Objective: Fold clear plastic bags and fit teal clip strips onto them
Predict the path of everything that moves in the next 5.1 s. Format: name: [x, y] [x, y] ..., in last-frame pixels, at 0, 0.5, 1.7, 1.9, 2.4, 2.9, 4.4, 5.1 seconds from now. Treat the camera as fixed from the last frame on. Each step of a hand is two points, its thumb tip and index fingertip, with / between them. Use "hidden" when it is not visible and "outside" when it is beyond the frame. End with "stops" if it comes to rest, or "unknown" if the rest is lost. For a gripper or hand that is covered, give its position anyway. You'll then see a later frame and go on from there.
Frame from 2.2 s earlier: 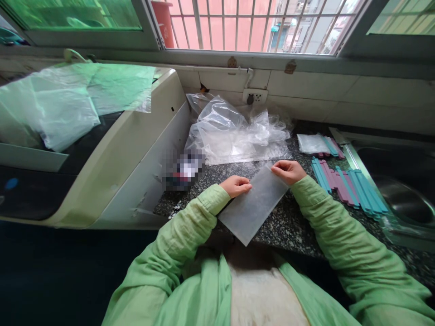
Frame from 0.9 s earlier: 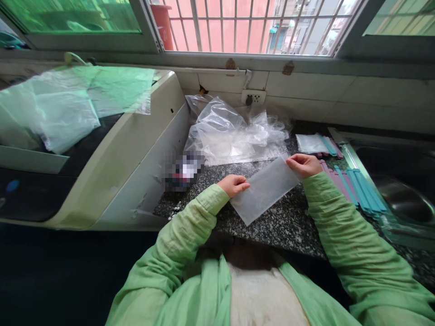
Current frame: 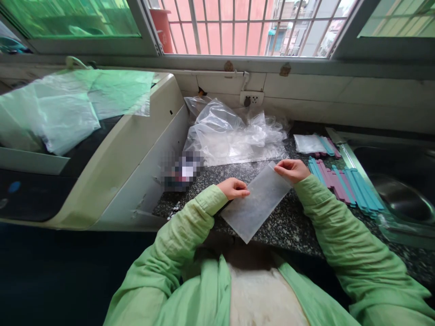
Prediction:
clear plastic bag: [257, 203] [255, 206] [249, 212] [246, 211] [244, 204] [243, 204] [241, 209] [239, 212]
teal hinged clip strip: [316, 175] [316, 175] [316, 175] [316, 175] [316, 175] [305, 172] [252, 173] [251, 177]
left hand: [254, 195]/[244, 197] [253, 197]/[240, 197] [261, 185]/[256, 191] [253, 182]/[251, 188] [247, 176]/[247, 182] [246, 175]/[246, 181] [247, 179]/[250, 180] [246, 165]/[249, 182]
right hand: [272, 169]/[276, 172] [271, 170]/[274, 174] [262, 176]/[266, 179] [272, 168]/[275, 171] [311, 176]/[315, 176] [304, 178]/[309, 178] [262, 180]/[261, 179] [259, 183]/[258, 181]

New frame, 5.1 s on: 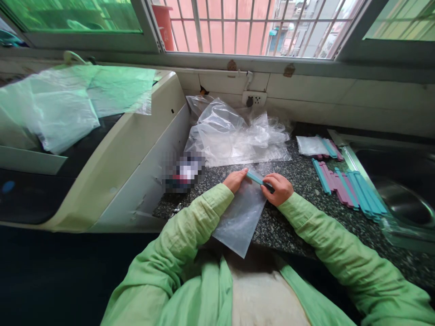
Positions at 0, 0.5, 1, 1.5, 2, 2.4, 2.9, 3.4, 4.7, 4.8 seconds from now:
teal hinged clip strip: [259, 180] [258, 180] [259, 179] [261, 179] [263, 179] [262, 178] [266, 177] [267, 177] [275, 178] [277, 179]
right hand: [262, 185]/[261, 183] [259, 185]/[261, 185] [260, 186]/[261, 184] [261, 185]/[262, 183] [262, 184]/[264, 182] [263, 181]/[266, 179] [267, 179]/[269, 177] [269, 178]/[271, 176] [277, 176]/[279, 173] [279, 175]/[281, 173]

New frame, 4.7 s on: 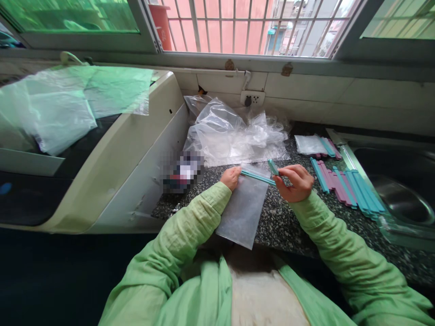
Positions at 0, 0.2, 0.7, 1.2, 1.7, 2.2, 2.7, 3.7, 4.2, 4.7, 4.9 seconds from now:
clear plastic bag: [243, 207] [243, 207] [243, 206] [243, 205] [241, 203] [241, 202] [241, 201] stops
teal hinged clip strip: [269, 177] [271, 178] [278, 179] [281, 179] [280, 178] [280, 176] [279, 172] [281, 169] [284, 174] stops
left hand: [244, 163]/[241, 176] [244, 163]/[241, 176] [245, 161]/[239, 175] [242, 160]/[237, 173] [241, 158]/[236, 172] [236, 159]/[235, 171] [235, 158]/[234, 169] [235, 163]/[234, 168] [235, 162]/[235, 169] [237, 163]/[237, 168] [240, 168]/[237, 170]
right hand: [275, 176]/[276, 172] [277, 175]/[278, 172] [281, 173]/[284, 171] [288, 172]/[292, 171] [295, 171]/[298, 171] [301, 171]/[303, 168] [308, 171]/[305, 170] [304, 170]/[302, 167] [278, 175]/[281, 172] stops

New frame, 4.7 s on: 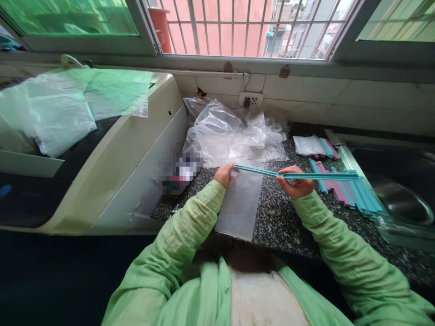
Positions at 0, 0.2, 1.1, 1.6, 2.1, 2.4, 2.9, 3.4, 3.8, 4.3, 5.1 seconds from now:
clear plastic bag: [240, 200] [241, 199] [245, 203] [250, 202] [245, 203] stops
teal hinged clip strip: [284, 176] [285, 175] [280, 176] [281, 175] [280, 178] [276, 180] [275, 178] [273, 178] [268, 177] [259, 174] [251, 173]
left hand: [236, 164]/[236, 169] [239, 169]/[236, 171] [247, 170]/[239, 174] [248, 170]/[244, 173] [248, 169]/[243, 173] [247, 169]/[240, 171] [244, 168]/[235, 173] [246, 169]/[235, 174] [248, 168]/[236, 175] [248, 170]/[237, 176] [246, 172]/[241, 175]
right hand: [276, 176]/[278, 174] [278, 175]/[280, 173] [274, 176]/[276, 172] [277, 177]/[279, 174] [274, 179]/[275, 177] [270, 181]/[272, 179] [275, 180]/[275, 177] [275, 181]/[274, 176] [274, 182]/[273, 174] [271, 183]/[271, 176] [268, 181]/[265, 176]

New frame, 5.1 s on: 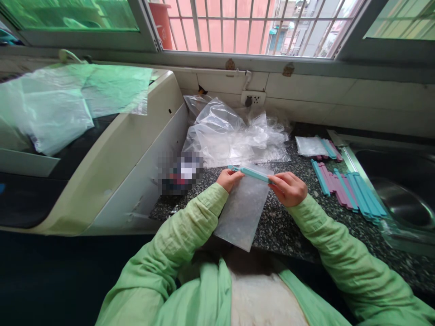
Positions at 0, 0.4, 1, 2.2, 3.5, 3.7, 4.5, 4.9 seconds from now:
teal hinged clip strip: [252, 174] [251, 173] [251, 174] [251, 178] [268, 191] [266, 191] stops
left hand: [247, 173]/[241, 176] [248, 173]/[242, 177] [250, 174]/[244, 176] [247, 169]/[240, 176] [265, 178]/[256, 182] [262, 179]/[252, 183] stops
right hand: [270, 183]/[266, 177] [269, 183]/[266, 176] [268, 183]/[263, 177] [263, 188]/[262, 181] [264, 193]/[271, 195] [262, 191]/[265, 193] stops

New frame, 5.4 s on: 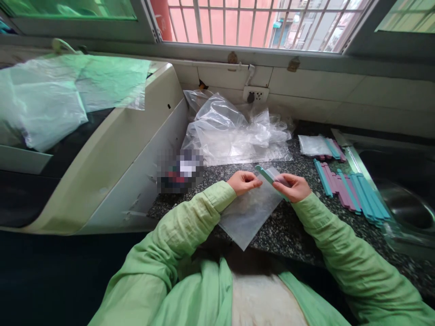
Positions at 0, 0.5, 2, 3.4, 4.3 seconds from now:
clear plastic bag: [251, 206] [257, 208] [264, 200] [269, 189] [278, 178]
teal hinged clip strip: [271, 180] [272, 179] [280, 173] [290, 164] [302, 157]
right hand: [271, 182]/[273, 185] [275, 181]/[278, 184] [283, 175]/[283, 176] [293, 167]/[295, 169] [304, 161]/[306, 162]

